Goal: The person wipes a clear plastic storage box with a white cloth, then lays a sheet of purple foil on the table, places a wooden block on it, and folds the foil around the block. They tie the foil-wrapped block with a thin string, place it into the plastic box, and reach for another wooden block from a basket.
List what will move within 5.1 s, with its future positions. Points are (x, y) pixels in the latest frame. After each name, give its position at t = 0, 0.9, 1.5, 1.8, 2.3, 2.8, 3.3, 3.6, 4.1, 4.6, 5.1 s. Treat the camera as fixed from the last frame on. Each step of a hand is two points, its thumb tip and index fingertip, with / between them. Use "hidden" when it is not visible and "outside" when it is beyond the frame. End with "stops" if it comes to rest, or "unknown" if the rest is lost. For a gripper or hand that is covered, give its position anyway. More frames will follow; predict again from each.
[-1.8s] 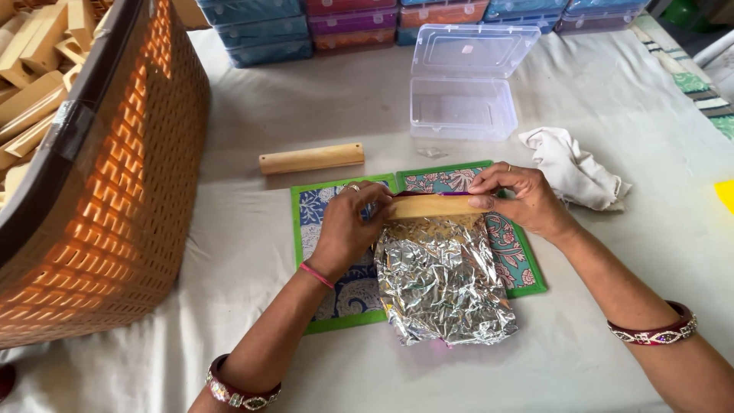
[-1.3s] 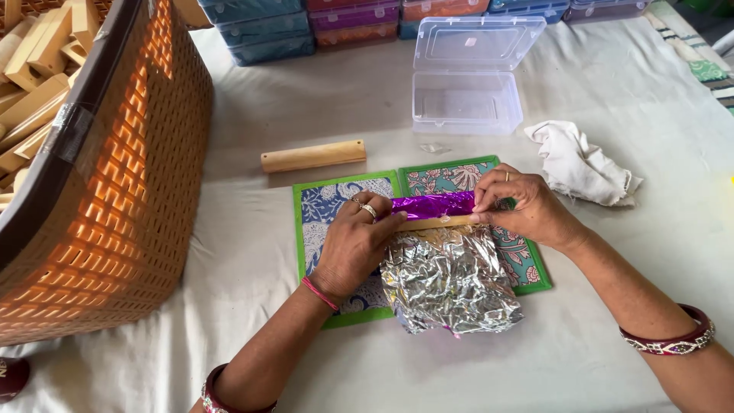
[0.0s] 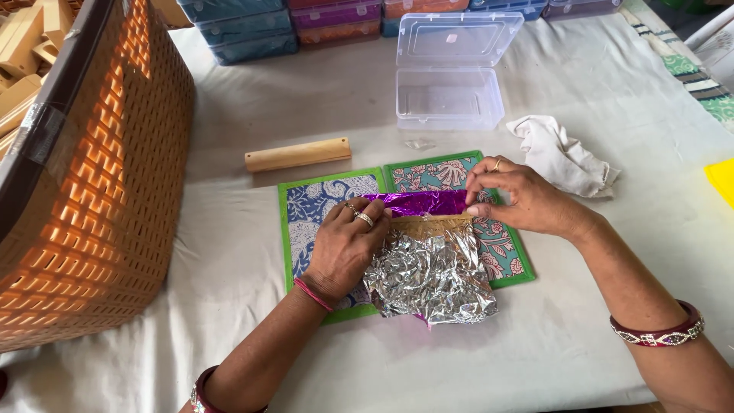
purple and silver foil sheet: (428, 255) (433, 240) (427, 251) (423, 253) (427, 241) (423, 237) (430, 234) (431, 234) (422, 234) (420, 231) (424, 227)
left hand: (380, 234)/(389, 210) (395, 228)/(386, 215) (389, 224)/(376, 222) (385, 220)/(362, 205) (388, 233)/(372, 199) (362, 228)/(360, 177) (393, 224)/(387, 195) (392, 224)/(381, 187) (370, 226)/(353, 182) (339, 231)/(349, 177) (382, 233)/(373, 203)
right hand: (470, 219)/(467, 201) (465, 216)/(460, 186) (466, 221)/(464, 195) (466, 224)/(465, 196) (463, 227)/(454, 190) (459, 220)/(453, 185) (457, 219)/(451, 185) (463, 210)/(450, 185) (463, 214)/(452, 189) (454, 220)/(442, 189) (457, 221)/(447, 183)

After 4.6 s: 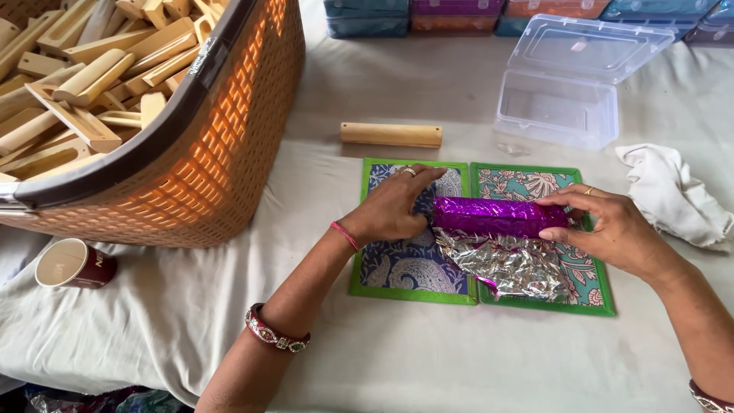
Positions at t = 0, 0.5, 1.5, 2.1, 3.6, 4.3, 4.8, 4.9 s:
purple and silver foil sheet: (500, 239) (508, 236) (497, 228) (502, 226) (513, 227) stops
left hand: (418, 219)/(441, 169) (462, 231)/(461, 200) (429, 186)/(435, 169) (463, 225)/(453, 195) (481, 243)/(472, 231) (462, 245)/(464, 210) (471, 240)/(465, 212) (473, 241)/(467, 210)
right hand: (541, 236)/(535, 203) (545, 239)/(543, 198) (545, 231)/(542, 201) (543, 232)/(548, 203) (546, 231)/(540, 201) (537, 253)/(546, 231) (552, 256)/(557, 233) (549, 265)/(555, 237)

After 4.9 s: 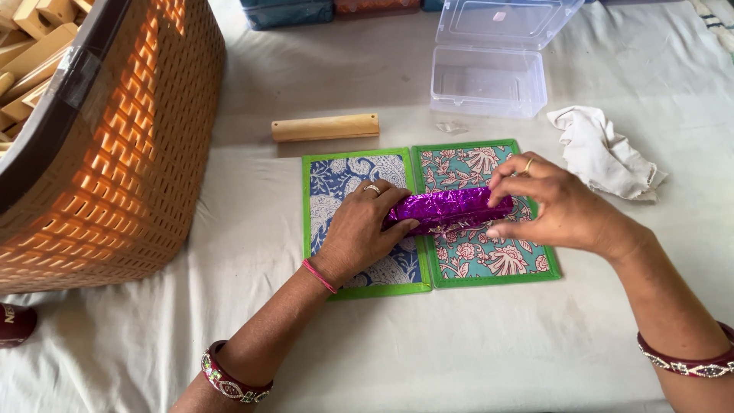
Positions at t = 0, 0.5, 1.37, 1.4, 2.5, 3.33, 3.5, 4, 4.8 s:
left hand: (416, 225)/(407, 195) (420, 246)/(414, 232) (401, 238)/(399, 232) (400, 236)/(397, 233) (408, 226)/(388, 210) (367, 187)/(360, 197) (387, 198)/(373, 216) (426, 217)/(412, 172) (411, 223)/(432, 181)
right hand: (490, 238)/(492, 209) (482, 242)/(484, 224) (501, 231)/(503, 217) (501, 232)/(504, 217) (488, 216)/(477, 198) (479, 238)/(474, 197) (481, 235)/(477, 196) (480, 234)/(477, 197) (469, 235)/(468, 178)

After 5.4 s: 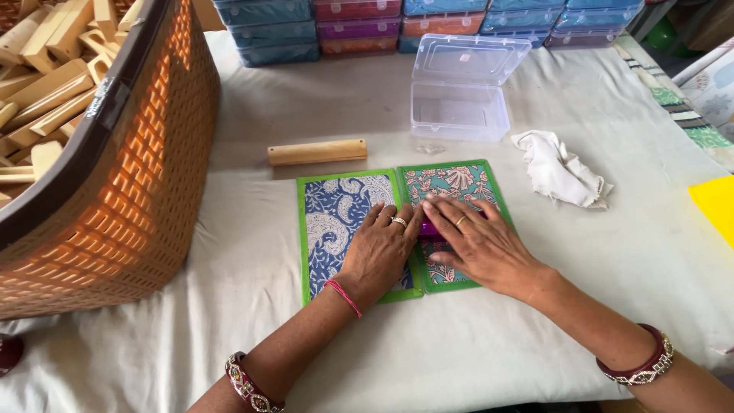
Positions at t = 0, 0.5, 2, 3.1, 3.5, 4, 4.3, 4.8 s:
purple and silver foil sheet: (429, 226) (442, 225) (443, 224) (442, 226) (436, 229) (434, 229) (436, 233) (447, 231)
left hand: (400, 239)/(419, 198) (399, 240)/(422, 199) (402, 240)/(421, 204) (485, 249)/(477, 195) (501, 235)/(473, 222) (500, 236)/(472, 225) (504, 238)/(476, 219) (510, 231)/(494, 199)
right hand: (438, 259)/(434, 202) (527, 227)/(520, 213) (505, 217)/(500, 219) (509, 225)/(503, 221) (506, 220)/(511, 218) (545, 180)/(547, 176) (617, 253)/(616, 249) outside

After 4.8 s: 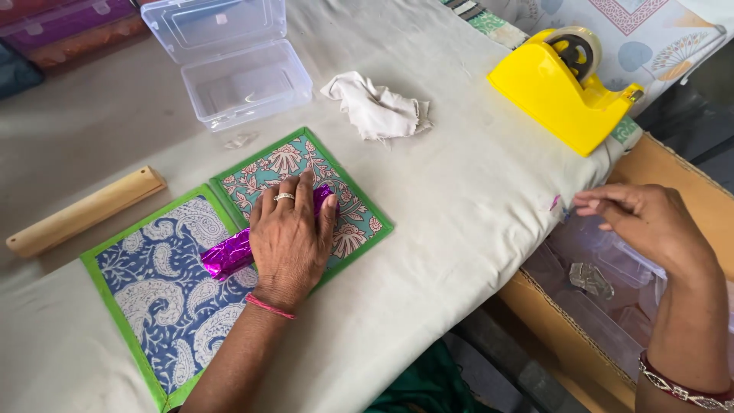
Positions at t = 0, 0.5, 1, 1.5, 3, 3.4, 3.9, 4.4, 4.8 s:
small purple foil scrap with tape: (555, 202) (555, 202) (555, 202) (549, 199) (392, 204) (380, 205) (368, 217) (380, 219) (384, 216)
right hand: (596, 208)/(582, 198) (584, 204)/(574, 188) (561, 210)/(564, 202) (559, 215)/(554, 203) (453, 209)/(411, 200) (428, 238)/(402, 197) (410, 267)/(382, 226) (440, 233)/(409, 218) (408, 275)/(395, 212)

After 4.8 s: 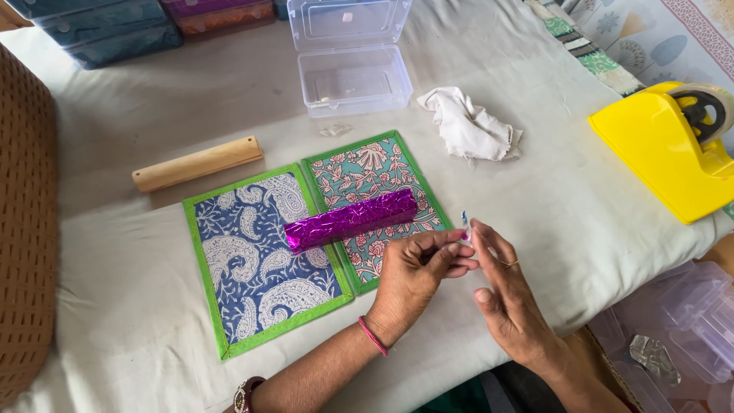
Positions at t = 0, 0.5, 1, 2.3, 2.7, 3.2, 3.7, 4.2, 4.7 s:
small purple foil scrap with tape: (466, 231) (459, 237) (460, 241) (584, 251) (634, 331) hidden hidden hidden hidden
left hand: (455, 244)/(466, 233) (457, 245)/(461, 241) (449, 239)/(451, 245) (450, 248)/(463, 239) (456, 261)/(464, 256) (458, 260)/(465, 260) (460, 263)/(466, 264) (484, 284)/(482, 264) (452, 249)/(452, 247)
right hand: (483, 292)/(479, 230) (472, 303)/(466, 236) (518, 248)/(508, 229) (583, 261)/(586, 257) (655, 345)/(655, 335) (612, 326)/(607, 318) (608, 318)/(595, 300) (589, 294)/(546, 268) (550, 240)/(537, 214)

